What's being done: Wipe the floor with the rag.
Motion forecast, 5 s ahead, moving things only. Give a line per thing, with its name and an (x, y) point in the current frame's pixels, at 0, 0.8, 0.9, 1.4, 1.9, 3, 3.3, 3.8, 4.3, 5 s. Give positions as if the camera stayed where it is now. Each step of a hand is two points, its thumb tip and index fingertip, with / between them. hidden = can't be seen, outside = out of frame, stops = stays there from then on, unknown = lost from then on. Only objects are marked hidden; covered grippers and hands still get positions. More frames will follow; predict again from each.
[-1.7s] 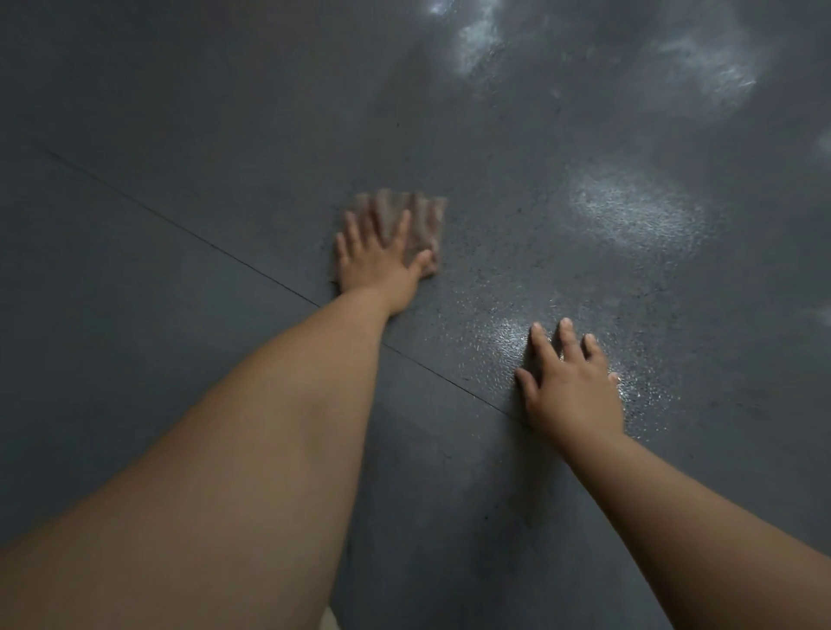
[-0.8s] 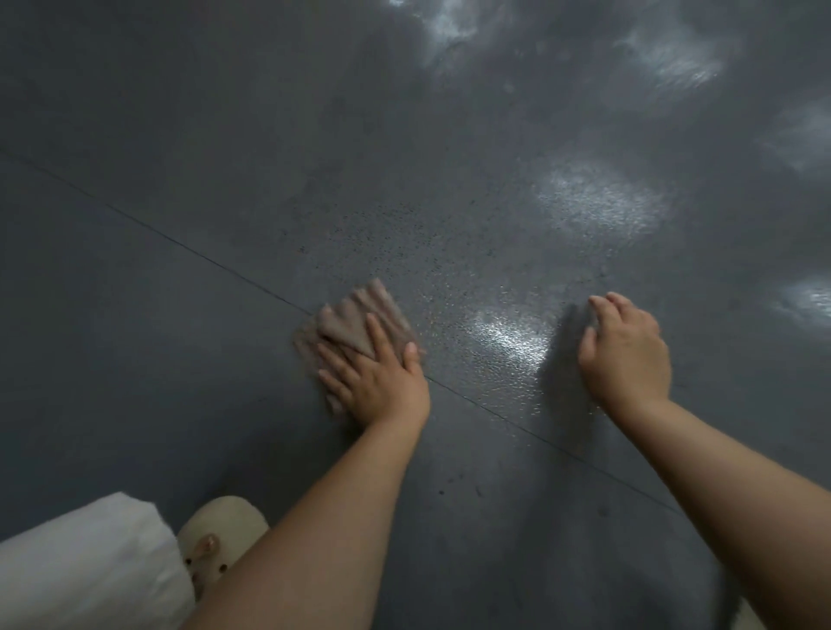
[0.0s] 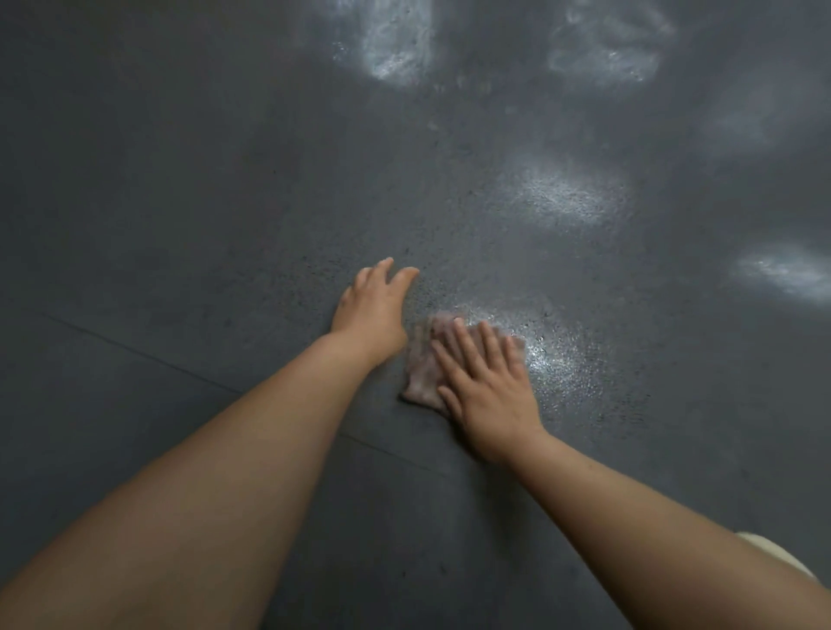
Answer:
pinkish-brown rag: (457, 361) (516, 160) (515, 174) (505, 82) (429, 164) (411, 433) (457, 476) (446, 521) (430, 528) (464, 523)
left hand: (396, 315)/(408, 258) (417, 267)/(397, 188) (415, 265)/(397, 185) (415, 268)/(399, 187) (405, 258)/(377, 202) (359, 473)/(352, 409) (386, 506)/(377, 443) (428, 527)/(427, 553) (409, 536)/(411, 539) (471, 496)/(458, 511)
right hand: (443, 387)/(443, 347) (478, 180)/(490, 133) (471, 194)/(492, 150) (464, 94)/(472, 65) (397, 191)/(385, 164) (426, 502)/(400, 468) (428, 553)/(418, 512) (474, 554)/(472, 511) (472, 520)/(473, 539) (451, 545)/(459, 525)

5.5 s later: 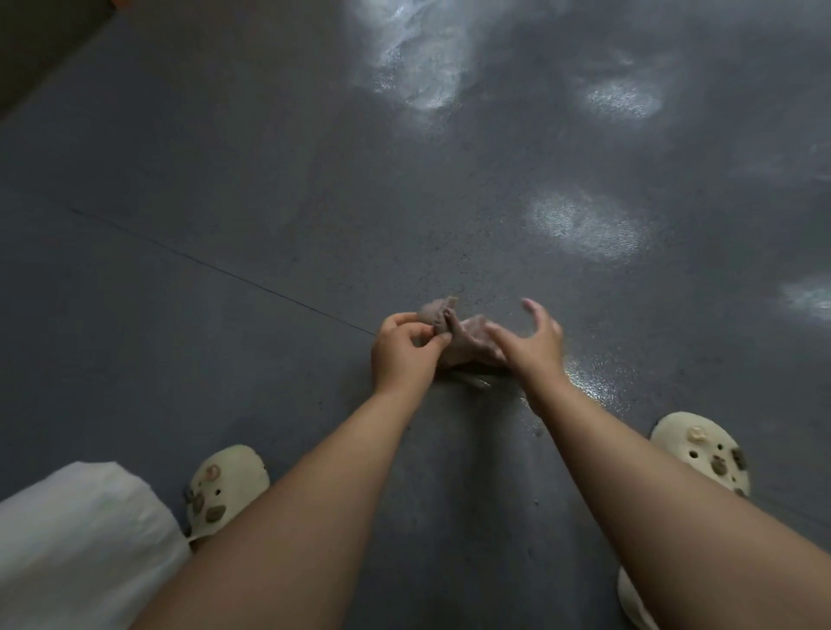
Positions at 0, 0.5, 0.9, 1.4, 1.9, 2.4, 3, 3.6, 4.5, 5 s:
pinkish-brown rag: (461, 335) (462, 394) (441, 409) (447, 399) (398, 325) (269, 333) (244, 382) (300, 353) (321, 346) (489, 397)
left hand: (441, 331)/(432, 330) (443, 409)/(439, 383) (402, 367)/(386, 355) (441, 405)/(444, 377) (441, 331)/(430, 293) (305, 305)/(275, 291) (272, 359)/(237, 347) (329, 348)/(307, 317) (355, 333)/(327, 311) (519, 426)/(532, 385)
right hand: (488, 328)/(515, 307) (459, 383)/(475, 376) (465, 344)/(465, 343) (494, 393)/(483, 370) (458, 342)/(471, 312) (437, 346)/(452, 313) (444, 354)/(453, 322) (454, 369)/(460, 339) (497, 385)/(500, 359) (531, 389)/(539, 372)

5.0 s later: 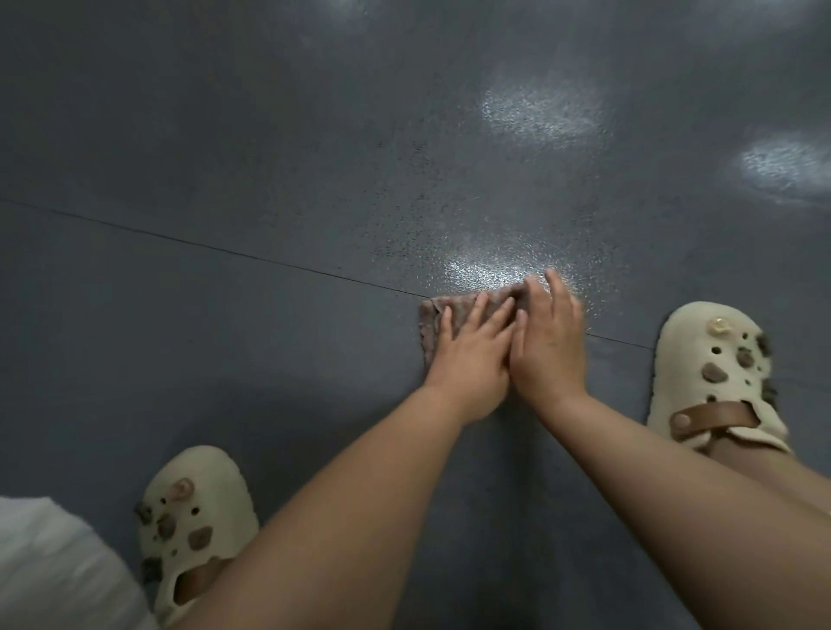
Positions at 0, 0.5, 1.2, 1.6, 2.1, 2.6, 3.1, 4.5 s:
pinkish-brown rag: (474, 325) (418, 268) (490, 293) (607, 314) (555, 389) (683, 357) (725, 401) outside
left hand: (514, 352)/(523, 302) (373, 314)/(361, 257) (430, 343)/(413, 273) (496, 387)/(504, 309) (510, 387)/(510, 311) (554, 405)/(568, 326) (621, 440)/(627, 360) (679, 456)/(708, 368)
right hand: (524, 307)/(529, 284) (376, 290)/(375, 236) (440, 309)/(458, 256) (572, 323)/(585, 275) (510, 425)/(500, 382) (630, 354)/(662, 311) (697, 425)/(686, 370) outside

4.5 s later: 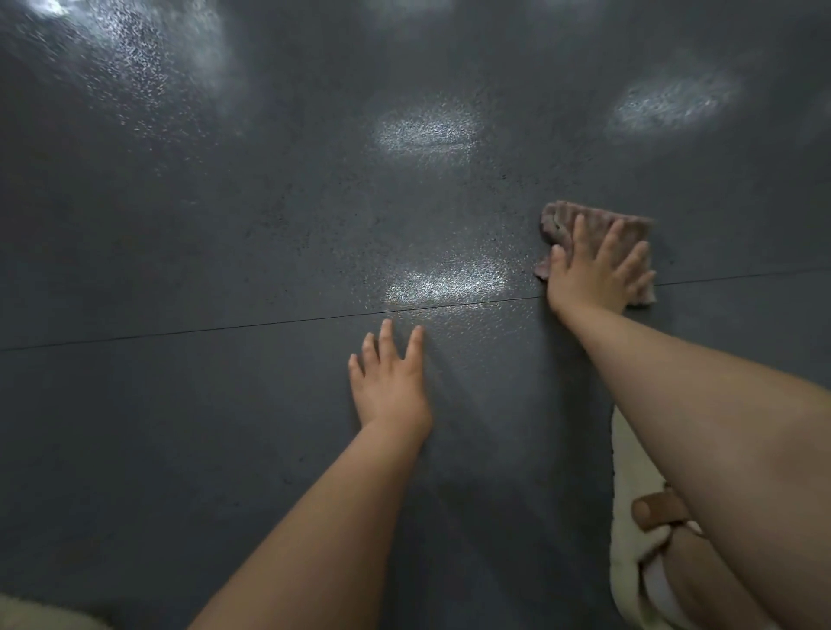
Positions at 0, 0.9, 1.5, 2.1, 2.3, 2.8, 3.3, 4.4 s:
pinkish-brown rag: (597, 252) (550, 314) (643, 343) (724, 345) (665, 365) (736, 367) (802, 360) outside
left hand: (418, 407)/(413, 316) (418, 399)/(411, 326) (477, 391)/(476, 310) (595, 380)/(593, 287) (627, 359)/(635, 292) (667, 358)/(694, 289) (684, 350)/(716, 277) (693, 372)/(717, 282)
right hand: (556, 249)/(583, 218) (505, 323)/(520, 280) (594, 343)/(618, 306) (674, 338)/(701, 302) (620, 396)/(608, 360) (687, 380)/(686, 353) (753, 341)/(780, 317) (780, 352)/(826, 330)

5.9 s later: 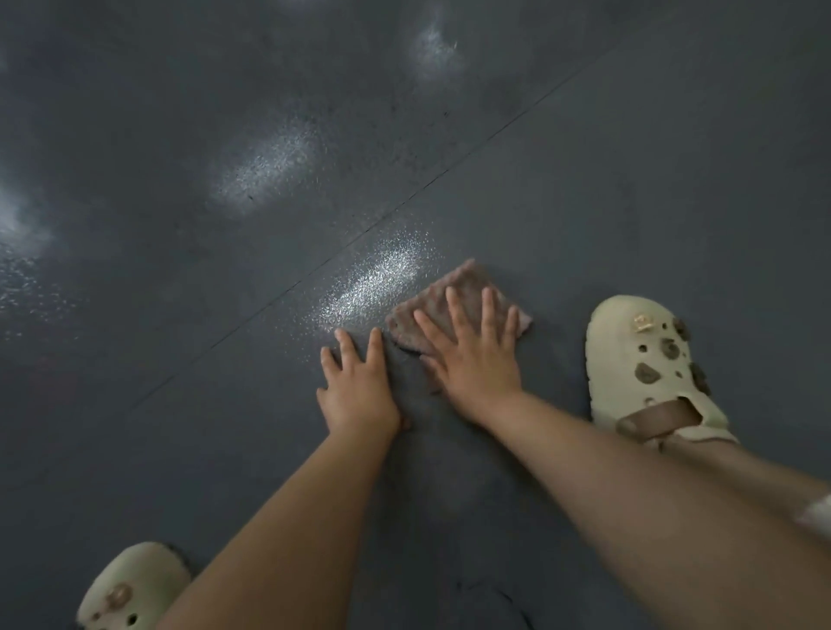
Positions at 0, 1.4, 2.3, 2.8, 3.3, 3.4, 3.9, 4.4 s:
pinkish-brown rag: (458, 318) (552, 263) (656, 314) (535, 311) (497, 296) (492, 298) (319, 435) (297, 400)
left hand: (406, 416)/(371, 320) (406, 422)/(374, 323) (407, 423)/(375, 324) (406, 424)/(374, 322) (407, 422)/(373, 325) (404, 420)/(374, 326) (279, 523)/(226, 422) (274, 540)/(228, 435)
right hand: (421, 354)/(423, 317) (514, 283)/(523, 239) (606, 303)/(647, 280) (471, 303)/(518, 273) (451, 310)/(469, 266) (442, 311)/(465, 268) (300, 508)/(300, 464) (263, 445)/(256, 394)

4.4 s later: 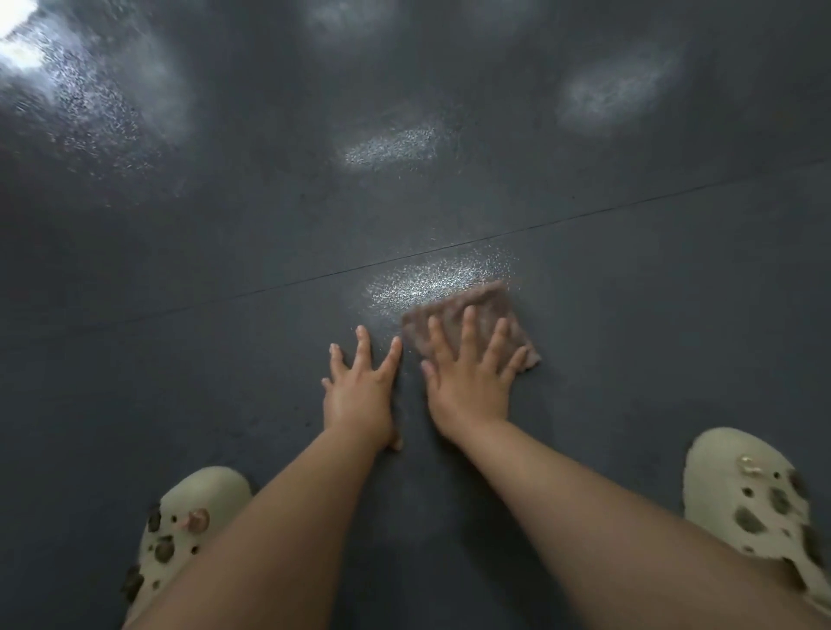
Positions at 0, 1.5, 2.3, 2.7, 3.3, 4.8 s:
pinkish-brown rag: (469, 331) (293, 375) (200, 400) (168, 453) (57, 488) outside
left hand: (401, 442)/(396, 334) (346, 382)/(335, 338) (246, 407)/(242, 365) (218, 426)/(186, 394) (104, 479)/(91, 437) (44, 485)/(23, 438)
right hand: (423, 356)/(433, 311) (410, 398)/(427, 368) (385, 395)/(409, 364) (273, 439)/(298, 408) (220, 450)/(248, 415) (72, 482)/(90, 425)

